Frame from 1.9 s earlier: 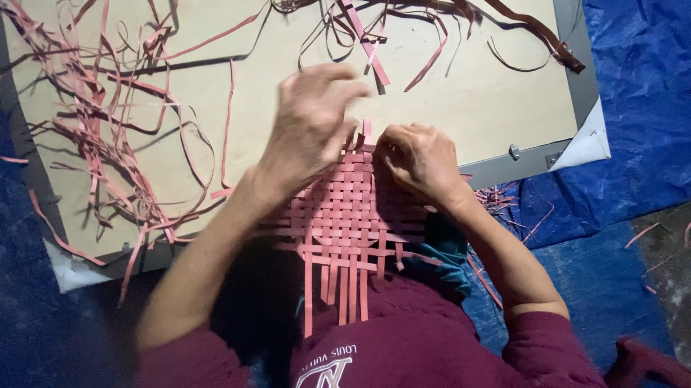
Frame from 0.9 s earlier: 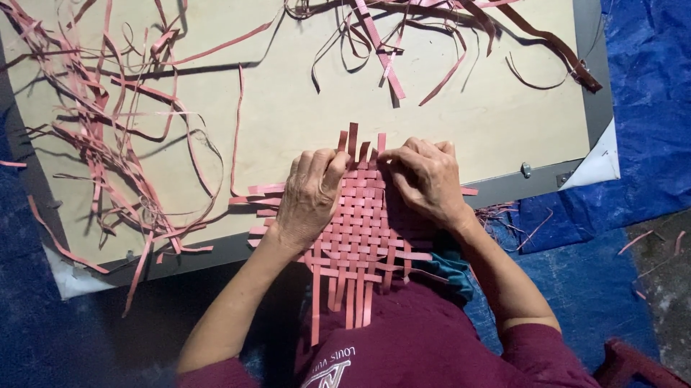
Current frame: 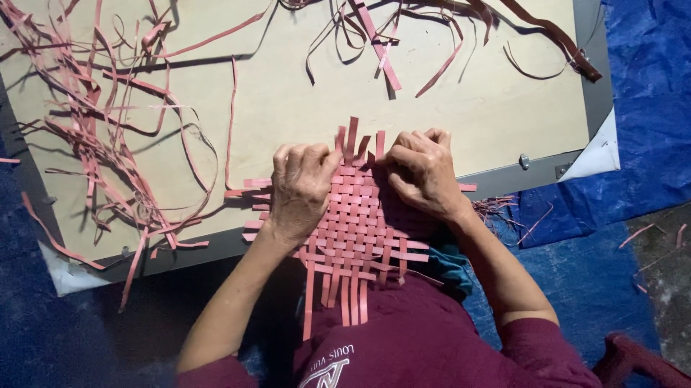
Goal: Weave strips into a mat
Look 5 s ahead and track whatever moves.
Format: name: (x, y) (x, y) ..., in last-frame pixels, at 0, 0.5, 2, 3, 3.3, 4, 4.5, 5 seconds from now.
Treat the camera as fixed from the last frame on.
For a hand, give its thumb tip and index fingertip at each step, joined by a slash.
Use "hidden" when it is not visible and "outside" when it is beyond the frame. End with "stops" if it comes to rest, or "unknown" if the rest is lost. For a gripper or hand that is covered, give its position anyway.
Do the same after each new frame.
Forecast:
pink woven mat: (351, 216) (355, 228) (345, 229) (350, 235) (352, 237) (344, 233) stops
left hand: (321, 167)/(335, 155) (374, 156)/(394, 149) (363, 176)/(369, 164) (354, 181)/(353, 184) (358, 189)/(359, 191) (339, 176)/(342, 172) (342, 175)/(344, 173) (351, 184)/(344, 173)
right hand: (391, 171)/(390, 170) (389, 171)/(396, 170) (389, 180)/(383, 173) (373, 184)/(375, 176) (374, 194)/(369, 190) (406, 174)/(401, 167) (367, 176)/(363, 170) (363, 172)/(365, 162)

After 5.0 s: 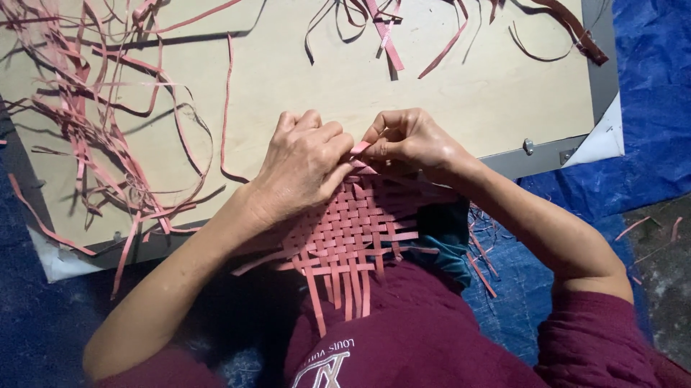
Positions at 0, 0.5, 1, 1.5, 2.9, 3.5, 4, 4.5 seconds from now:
pink woven mat: (343, 219) (343, 222) (344, 222) (344, 224) (333, 219) (333, 214) (333, 208) (342, 112)
left hand: (350, 167)/(343, 156) (350, 175)/(347, 154) (353, 175)/(347, 155) (347, 174)/(346, 154) (306, 163)/(297, 121) (310, 173)/(323, 153) (312, 166)/(318, 149) (292, 78)/(303, 31)
right hand: (361, 155)/(364, 146) (360, 162)/(360, 157) (359, 169)/(362, 166) (348, 164)/(356, 170) (354, 153)/(375, 168) (359, 161)/(348, 154) (362, 173)/(348, 147) (376, 50)/(358, 28)

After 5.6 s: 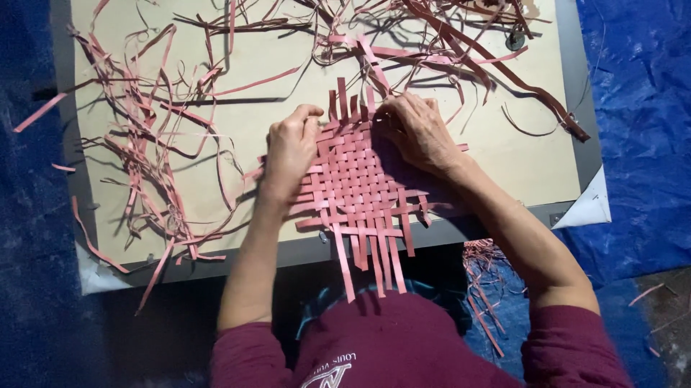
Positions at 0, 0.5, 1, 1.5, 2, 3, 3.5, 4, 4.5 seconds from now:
left hand: (315, 125)/(328, 118) (322, 126)/(336, 126) (319, 146)/(330, 127) (323, 126)/(323, 102) (350, 151)/(368, 117) (360, 118)/(345, 112) (365, 110)/(341, 109) (365, 120)/(347, 110) (360, 119)/(348, 111)
right hand: (387, 130)/(384, 112) (388, 127)/(385, 112) (380, 129)/(382, 109) (378, 130)/(380, 110) (403, 106)/(391, 105) (431, 82)/(422, 72) (410, 166)/(406, 138) (395, 152)/(389, 135) (396, 145)/(377, 125)

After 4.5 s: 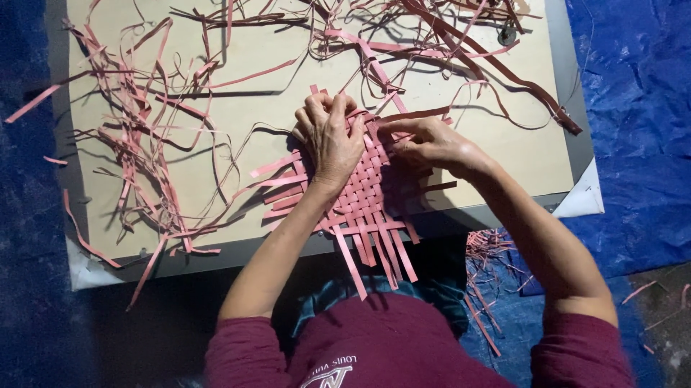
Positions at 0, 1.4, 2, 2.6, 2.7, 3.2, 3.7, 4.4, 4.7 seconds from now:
left hand: (361, 121)/(349, 113) (368, 124)/(364, 116) (367, 124)/(363, 116) (367, 117)/(363, 114) (369, 117)/(363, 115) (372, 123)/(360, 119) (374, 120)/(352, 113) (338, 124)/(336, 92) (333, 124)/(333, 90)
right hand: (396, 145)/(377, 126) (402, 150)/(388, 141) (403, 197)/(407, 178) (399, 182)/(398, 162) (396, 177)/(395, 156) (397, 188)/(391, 154) (402, 176)/(392, 157) (366, 103)/(379, 113) (368, 107)/(376, 115)

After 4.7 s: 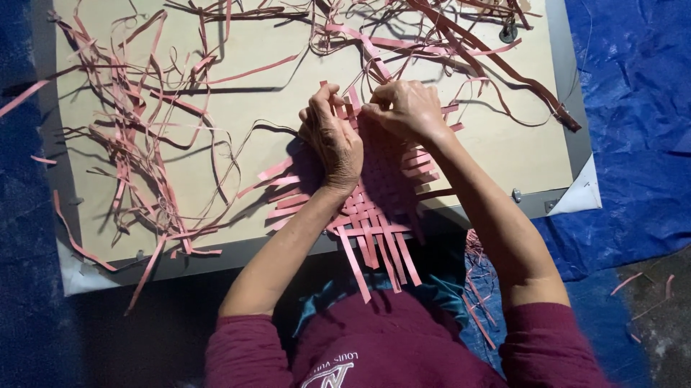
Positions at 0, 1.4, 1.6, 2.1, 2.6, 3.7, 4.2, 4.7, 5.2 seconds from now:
pink woven mat: (367, 175) (352, 170) (352, 170) (354, 172) (353, 171) (354, 171) (353, 172) (357, 176) (359, 179)
loose wide pink strip: (382, 68) (382, 68) (382, 68) (382, 68) (382, 68) (382, 68) (382, 68) (386, 61) (375, 26)
left hand: (337, 123)/(338, 88) (356, 103)/(353, 100) (354, 102)/(346, 98) (352, 101)/(343, 95) (356, 141)/(348, 117) (358, 145)/(346, 118) (356, 143)/(348, 117) (364, 147)/(350, 120) (363, 148)/(348, 122)
right hand: (370, 105)/(378, 113) (368, 125)/(369, 108) (370, 133)/(368, 109) (366, 127)/(373, 117) (368, 128)/(370, 114) (362, 102)/(360, 93) (356, 98)/(363, 101) (390, 80)/(388, 78) (385, 57)/(370, 48)

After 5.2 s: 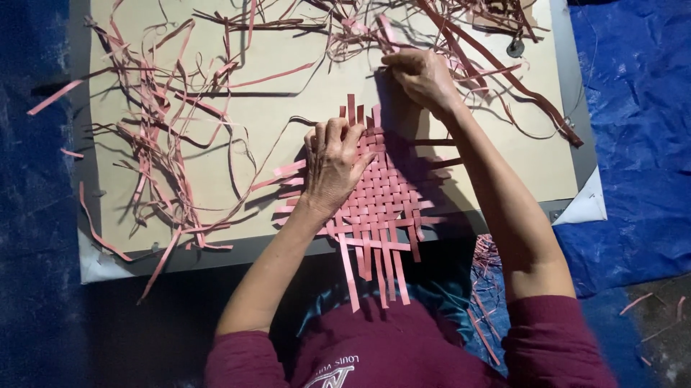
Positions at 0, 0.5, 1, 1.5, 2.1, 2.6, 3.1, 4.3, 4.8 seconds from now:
loose wide pink strip: (391, 38) (407, 64) stops
left hand: (373, 154)/(360, 129) (373, 155)/(361, 128) (326, 128)/(326, 101) (363, 125)/(355, 114) (369, 136)/(357, 107) (366, 127)/(357, 112) (364, 126)/(353, 141) (359, 137)/(349, 140) (355, 140)/(350, 142)
right hand: (398, 69)/(384, 60) (380, 109)/(373, 97) (378, 128)/(369, 104) (371, 133)/(363, 94) (370, 137)/(370, 112) (379, 131)/(382, 129) (374, 122)/(382, 129) (396, 134)/(379, 137) (369, 138)/(372, 145)

